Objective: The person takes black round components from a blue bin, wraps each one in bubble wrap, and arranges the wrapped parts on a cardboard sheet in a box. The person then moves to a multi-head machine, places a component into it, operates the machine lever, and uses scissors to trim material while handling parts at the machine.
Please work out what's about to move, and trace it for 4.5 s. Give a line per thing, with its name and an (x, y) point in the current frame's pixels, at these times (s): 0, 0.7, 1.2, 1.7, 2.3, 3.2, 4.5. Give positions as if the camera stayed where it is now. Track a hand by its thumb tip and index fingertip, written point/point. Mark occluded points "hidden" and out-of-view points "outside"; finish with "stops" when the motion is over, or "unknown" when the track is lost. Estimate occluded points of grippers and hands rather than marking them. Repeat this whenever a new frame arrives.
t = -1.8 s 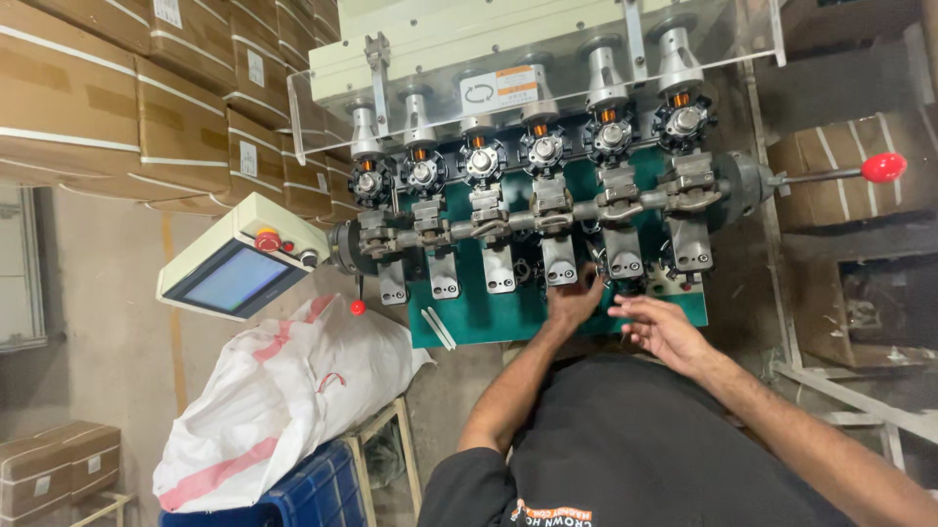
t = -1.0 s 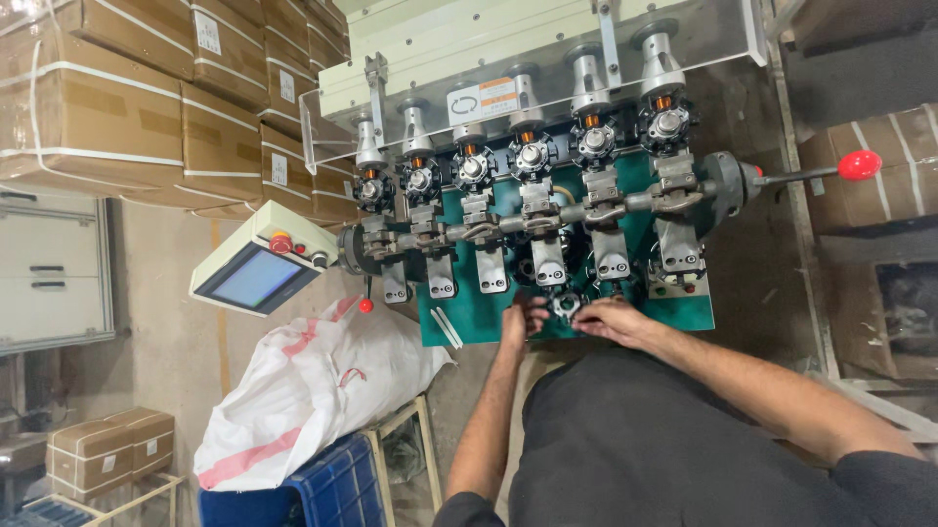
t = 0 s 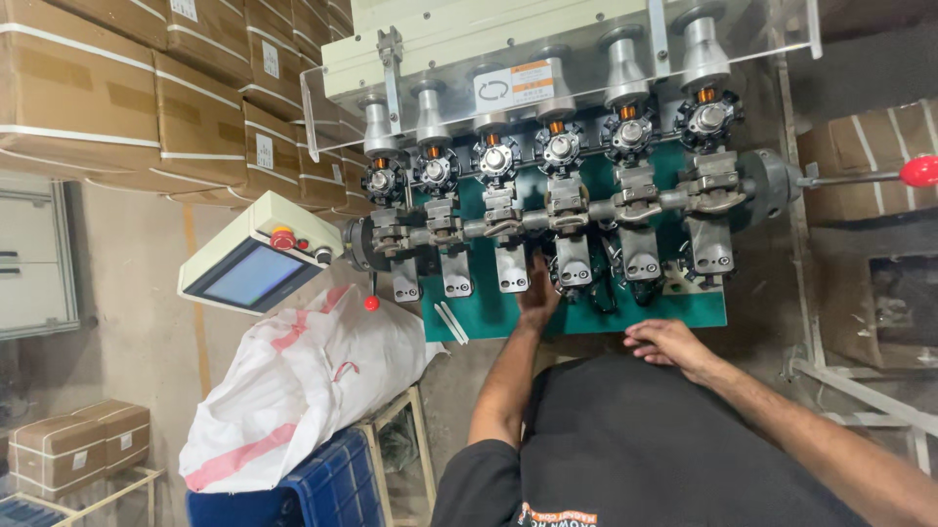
black round stator: hidden (572, 314) (514, 286) (517, 291) (514, 284) stops
black round stator: hidden hidden hidden hidden (571, 322) (463, 292) (461, 288)
left hand: (569, 271)/(536, 234) (562, 342)/(564, 298) (491, 262)/(527, 256) (537, 270)/(552, 274) (577, 298)/(552, 285) (460, 268)/(491, 272) (508, 283)/(506, 279)
right hand: (633, 329)/(625, 332) (567, 317)/(561, 313) (526, 295)/(528, 297) (561, 350)/(554, 347) (562, 323)/(564, 319) (479, 312)/(486, 312) (543, 311)/(532, 320)

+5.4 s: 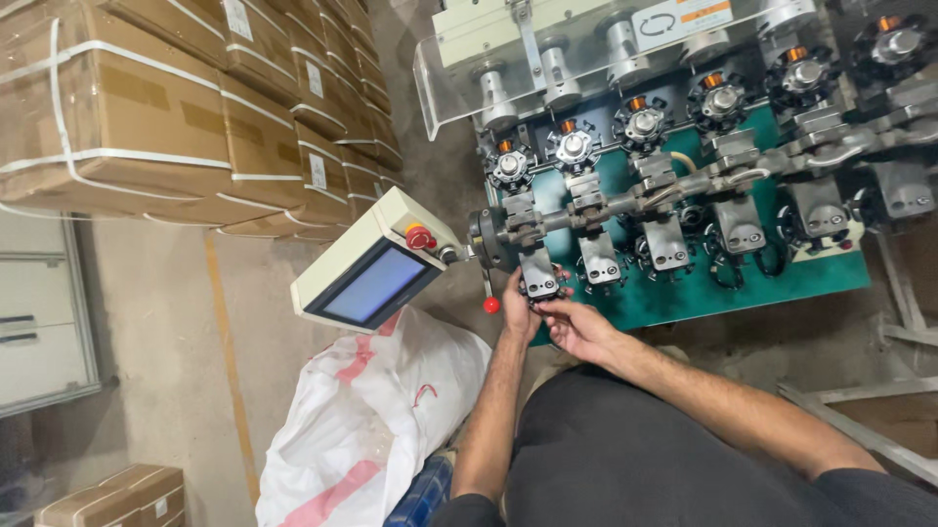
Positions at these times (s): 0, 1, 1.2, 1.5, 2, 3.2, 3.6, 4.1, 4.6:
black round stator: (542, 290) (506, 159) stops
roll of masking tape: (679, 168) (679, 168) (679, 168) (679, 168) (679, 168) (679, 168) (679, 168) (699, 144) (699, 285)
left hand: (519, 262)/(559, 261) (458, 284)/(460, 277) (456, 284)/(460, 276) (464, 279)/(472, 268) (504, 314)/(510, 304) (564, 389)/(569, 391) (576, 369)/(580, 370) (573, 361)/(575, 355) (623, 285)/(654, 298)
right hand: (546, 306)/(542, 307) outside outside (904, 146)/(913, 114) (821, 248)/(833, 214) (677, 179)/(682, 170) (692, 179)/(697, 172) (703, 177)/(708, 173) (714, 298)/(711, 293)

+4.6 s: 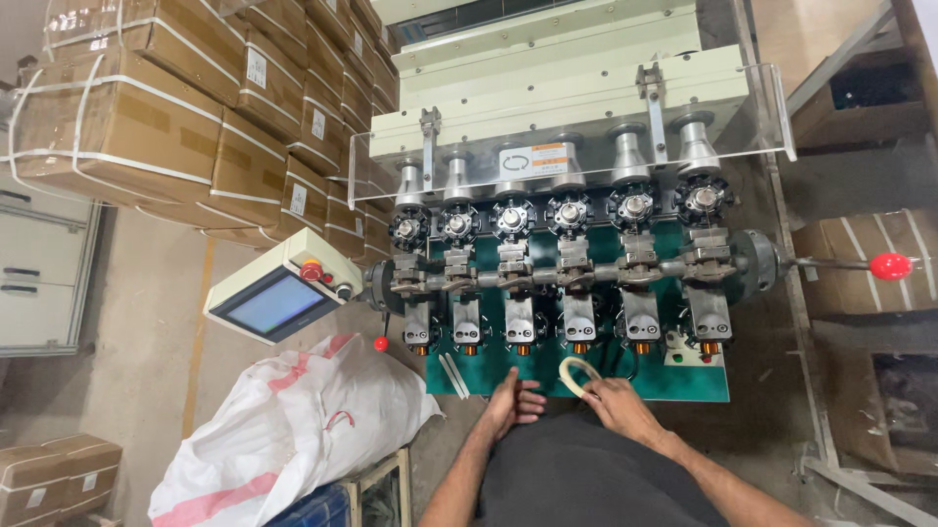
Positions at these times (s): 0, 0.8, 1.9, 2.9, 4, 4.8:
roll of masking tape: (579, 376) (508, 364) (518, 443) (518, 436) (519, 459) (505, 442)
left hand: (516, 360)/(545, 379) (469, 366)/(479, 357) (502, 361)/(495, 348) (517, 419)/(514, 421) (501, 366)/(481, 342) (491, 356)/(480, 351)
right hand: (583, 390)/(584, 385) (488, 387)/(489, 378) (504, 395)/(504, 400) (507, 425)/(509, 405) (513, 409)/(511, 409) (493, 399)/(493, 403)

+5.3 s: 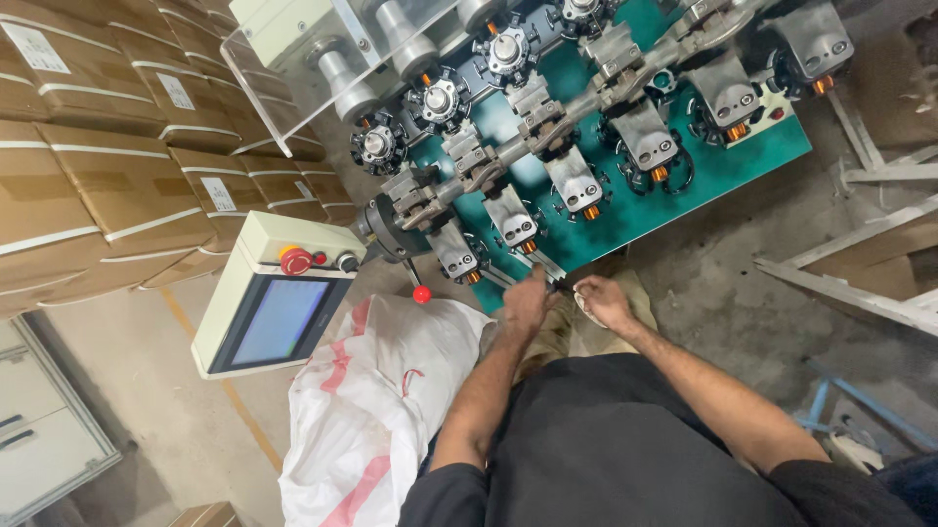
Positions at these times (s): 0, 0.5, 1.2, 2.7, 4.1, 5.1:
roll of masking tape: (589, 306) (550, 294) (554, 308) (565, 317) (547, 318) (522, 218)
left hand: (568, 288)/(539, 261) (547, 275)/(538, 273) (554, 292)/(545, 277) (507, 252)/(501, 255) (501, 248)/(491, 243) (463, 364)/(459, 359)
right hand: (572, 281)/(563, 282) (549, 286)/(547, 279) (556, 295)/(548, 294) (538, 291)/(539, 289) (530, 287)/(530, 292) (563, 226)/(566, 195)

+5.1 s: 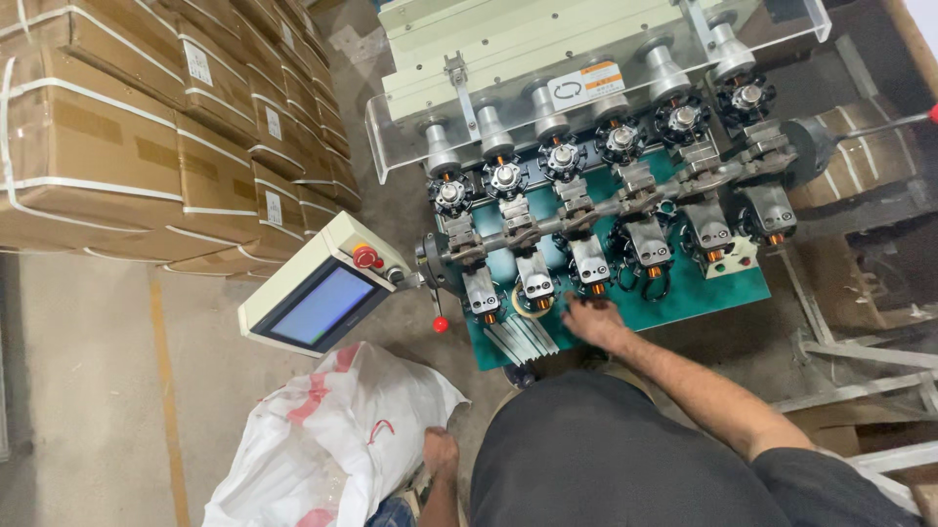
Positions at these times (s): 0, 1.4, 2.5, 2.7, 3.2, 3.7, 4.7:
black-handled scissors: (640, 275) (879, 288) (892, 98) (910, 93) (820, 113) (817, 137) (702, 159)
left hand: (445, 422)/(441, 417) (656, 318)/(666, 308) (672, 117)/(669, 116) (694, 139)/(695, 134) (638, 150)/(627, 156) (615, 157)/(614, 152) (574, 151)/(576, 148)
right hand: (566, 314)/(573, 290) (821, 307)/(829, 284) (815, 158)/(813, 148) (826, 157)/(822, 152) (748, 171)/(751, 157) (754, 190)/(750, 181) (677, 206)/(681, 193)

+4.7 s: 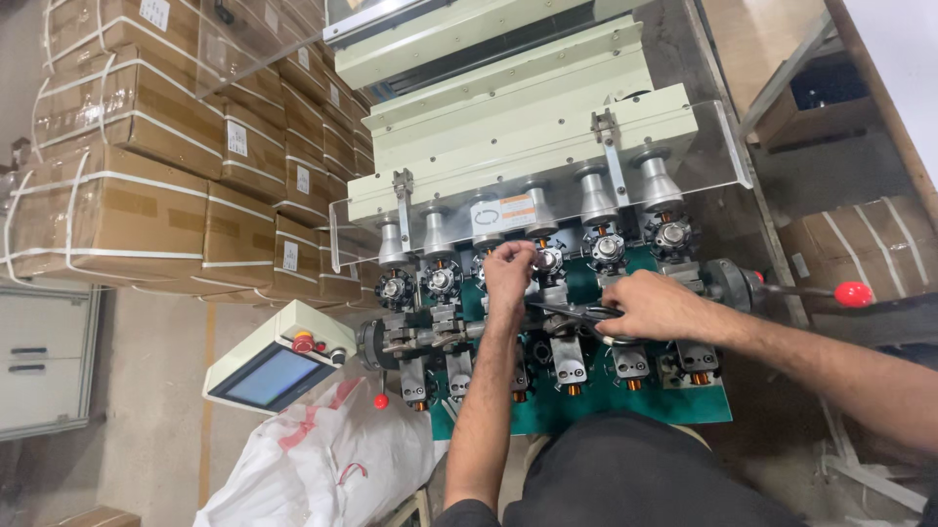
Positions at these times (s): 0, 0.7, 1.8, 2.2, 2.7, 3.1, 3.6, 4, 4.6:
black-handled scissors: (583, 313) (599, 312) (540, 319) (478, 321) (498, 328) (478, 319) (433, 334) (456, 340) (646, 435)
left hand: (529, 253)/(532, 249) (521, 291)/(526, 279) (476, 302)/(481, 287) (449, 290)/(448, 289) (438, 302)/(442, 293) (411, 300)/(406, 297) (407, 280)/(408, 276) (393, 307)/(398, 300) (409, 340)/(411, 331)
right hand: (603, 330)/(618, 313) (620, 326)/(628, 307) (558, 330)/(568, 312) (488, 331)/(503, 312) (515, 342)/(529, 325) (489, 335)/(506, 312) (445, 347)/(461, 329) (471, 357)/(485, 336) (654, 448)/(658, 432)

